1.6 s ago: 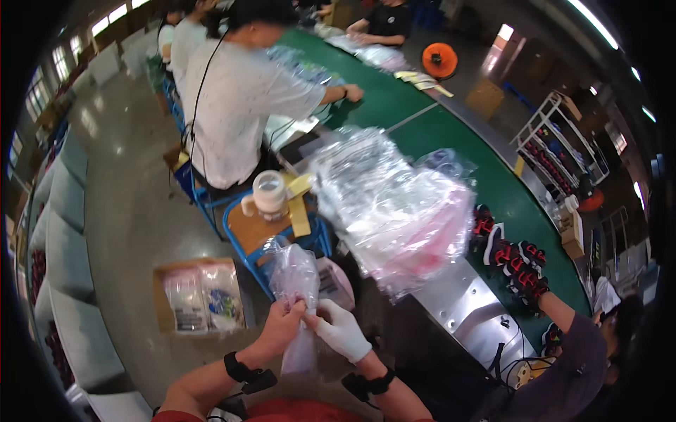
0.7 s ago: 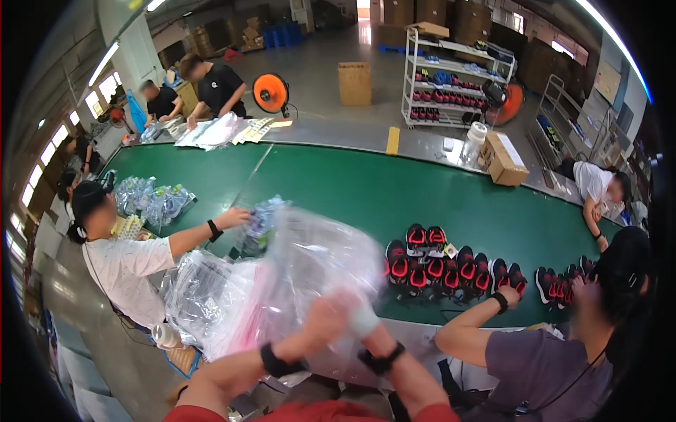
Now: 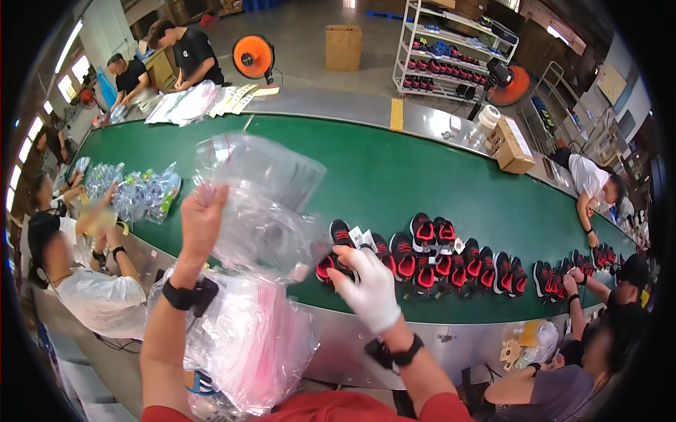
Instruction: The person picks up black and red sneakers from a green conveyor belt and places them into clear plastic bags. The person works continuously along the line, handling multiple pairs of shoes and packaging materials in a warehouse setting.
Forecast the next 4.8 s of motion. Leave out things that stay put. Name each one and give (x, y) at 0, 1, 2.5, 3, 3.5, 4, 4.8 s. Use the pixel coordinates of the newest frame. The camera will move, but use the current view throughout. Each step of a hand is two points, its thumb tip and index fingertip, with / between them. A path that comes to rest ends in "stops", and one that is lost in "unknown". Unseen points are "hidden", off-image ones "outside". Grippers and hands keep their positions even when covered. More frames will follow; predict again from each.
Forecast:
pair of black and red sneakers: (336, 248) (328, 223) hidden (259, 217) stops
pair of black and red sneakers: (372, 250) (372, 250) (372, 250) (361, 255) (353, 259) (399, 266) (386, 265)
clear plastic bag: (259, 206) (320, 227) hidden (265, 237) stops
clear plastic bag: hidden hidden (312, 225) (315, 235) (272, 221) (324, 216) (384, 264)
left hand: (228, 190)/(226, 199) (342, 244)/(344, 238) (283, 218)/(291, 225) (298, 258)/(300, 257) (261, 213)/(262, 210) (316, 206)/(313, 220) (380, 317)/(389, 302)
right hand: (332, 272)/(342, 252) (317, 280)/(328, 265) (380, 267)/(396, 253) (337, 263)/(333, 259) (344, 297)/(349, 280) (448, 254)/(420, 244) (357, 265)/(358, 255)

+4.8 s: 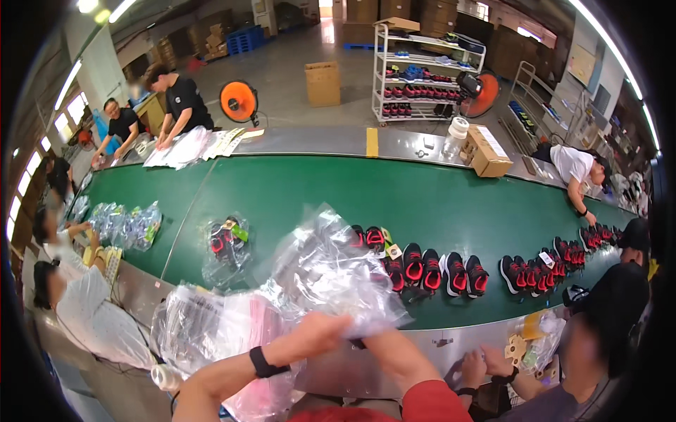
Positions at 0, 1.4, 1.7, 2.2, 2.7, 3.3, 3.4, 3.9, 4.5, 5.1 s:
pair of black and red sneakers: (333, 272) (252, 225) stops
pair of black and red sneakers: (367, 238) (367, 238) (367, 238) (350, 235) (381, 235) (348, 258) (319, 262) (260, 221) stops
clear plastic bag: (333, 272) (249, 236) stops
clear plastic bag: hidden (319, 286) (273, 253) (277, 248) (303, 246) (342, 258) (315, 263) (259, 229) stops
clear plastic bag: hidden hidden hidden hidden hidden hidden hidden (248, 246) (335, 238) (246, 234)
left hand: (324, 315)/(332, 302) (321, 338)/(327, 326) (242, 251)/(241, 251) (252, 240)/(255, 237) (288, 230)/(292, 231) (376, 303)/(381, 293) (345, 303)/(348, 293) (249, 244)/(252, 243) (350, 281)/(358, 274) (211, 224)/(213, 223)
right hand: (309, 274)/(312, 267) (312, 295)/(311, 286) (302, 275)/(297, 259) (341, 254)/(351, 247) (418, 244)/(398, 233) (337, 301)/(333, 297) (328, 282)/(325, 279) (268, 260)/(267, 263) (338, 293)/(337, 278) (287, 262)/(276, 244)

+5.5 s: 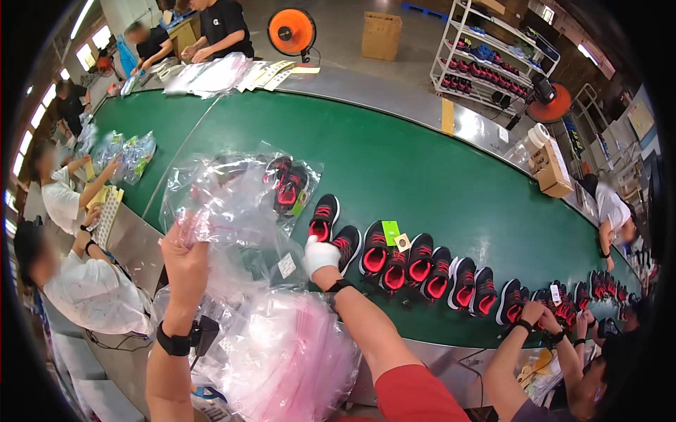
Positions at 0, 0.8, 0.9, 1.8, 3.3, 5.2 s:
pair of black and red sneakers: (334, 232) (387, 300) (396, 278) hidden hidden hidden
pair of black and red sneakers: (383, 258) (383, 258) (383, 258) (383, 258) (383, 258) (429, 300)
clear plastic bag: (227, 216) (341, 232) (401, 285) hidden hidden hidden
clear plastic bag: hidden hidden hidden (311, 217) (275, 216) (448, 306)
left hand: (202, 224)/(205, 221) (339, 245)/(345, 245) (396, 301)/(403, 279) (316, 264)/(315, 252) (234, 201)/(237, 199) (422, 336)/(438, 322)
right hand: (310, 256)/(319, 241) (417, 313)/(415, 305) (392, 320)/(402, 305) (290, 246)/(296, 246) (389, 260)/(392, 239) (401, 305)/(401, 296)

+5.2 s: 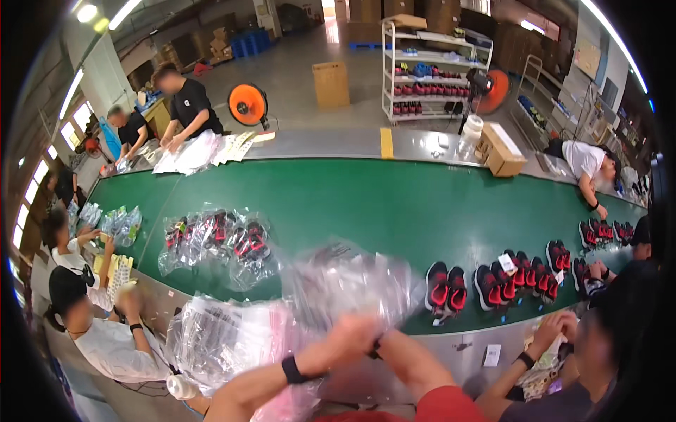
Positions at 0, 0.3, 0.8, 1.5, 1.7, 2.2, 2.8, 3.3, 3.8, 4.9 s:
pair of black and red sneakers: (349, 290) hidden hidden hidden hidden (275, 239) stops
pair of black and red sneakers: (340, 252) (340, 252) (340, 252) (340, 252) (340, 252) (340, 252) (313, 252) (346, 243) (383, 277) hidden
clear plastic bag: (349, 287) hidden hidden hidden hidden (274, 245) stops
clear plastic bag: hidden (334, 265) (293, 256) (358, 278) (367, 275) (353, 274) (256, 257) (285, 265) (330, 244) hidden
left hand: (345, 319)/(355, 305) (353, 301)/(351, 292) (296, 256)/(301, 262) (337, 258)/(339, 264) (348, 265)/(350, 276) (317, 298)/(322, 293) (253, 231)/(254, 233) (258, 246)/(257, 240) (373, 257)/(372, 250) (343, 287)/(336, 276)
right hand: (327, 297)/(327, 291) (304, 271)/(306, 265) (312, 271)/(307, 279) (431, 299)/(430, 304) (449, 298)/(455, 287) (343, 273)/(345, 254) (315, 276)/(322, 267) (364, 239)/(360, 244) (367, 311)/(374, 302) (341, 228)/(344, 219)

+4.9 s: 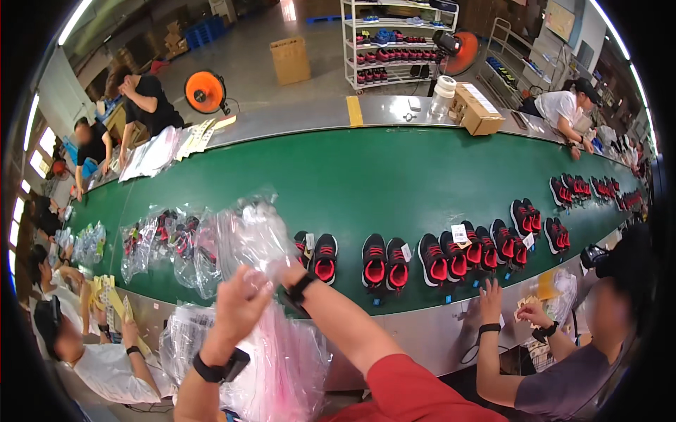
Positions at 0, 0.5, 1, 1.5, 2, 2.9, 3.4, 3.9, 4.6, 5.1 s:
pair of black and red sneakers: (315, 256) (315, 256) (315, 256) (315, 256) (311, 257) (376, 284) (379, 282) (371, 248) (269, 223) (269, 223)
clear plastic bag: (254, 241) (278, 251) (341, 266) (281, 265) (243, 266) (303, 246) (364, 272) (366, 253) (273, 225) (273, 225)
left hand: (271, 285)/(263, 274) (255, 251)/(269, 255) (397, 321)/(404, 309) (236, 254)/(236, 248) (200, 248)/(205, 239) (377, 283)/(377, 273) (462, 309)/(456, 308) (395, 327)/(405, 313) outside (365, 410)/(364, 411)
right hand: (273, 218)/(274, 208) (295, 266)/(295, 279) (351, 293)/(344, 276) (286, 301)/(275, 287) (293, 287)/(300, 279) (384, 326)/(383, 306) (417, 348)/(399, 335) (371, 288)/(377, 278) (386, 265)/(379, 265) (394, 412)/(393, 412)

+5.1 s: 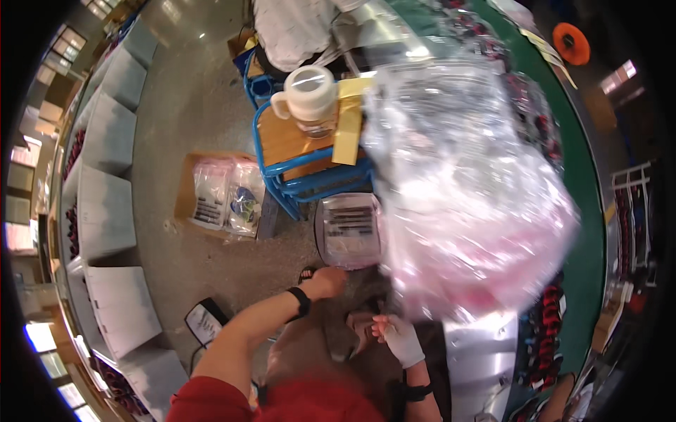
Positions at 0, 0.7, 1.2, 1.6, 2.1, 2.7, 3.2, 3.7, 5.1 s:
pair of black and red sneakers: (571, 246) (571, 246) (571, 246) (571, 246) (571, 246) (571, 246) (571, 246) hidden (630, 248)
clear plastic bag: (350, 230) (355, 233) (353, 230) (347, 229) (266, 282) (553, 263) (546, 319) (592, 184) (604, 160)
left hand: (349, 285)/(344, 282) (359, 265)/(356, 264) (356, 250)/(354, 253) (352, 248)/(354, 247) (269, 281)/(279, 290) unknown
right hand: (382, 326)/(376, 323) (382, 296)/(378, 293) (368, 279)/(366, 278) (346, 257)/(351, 253) (280, 325)/(294, 299) (581, 351)/(591, 347) (572, 281)/(577, 268) (599, 282)/(599, 273) (637, 285)/(628, 275)

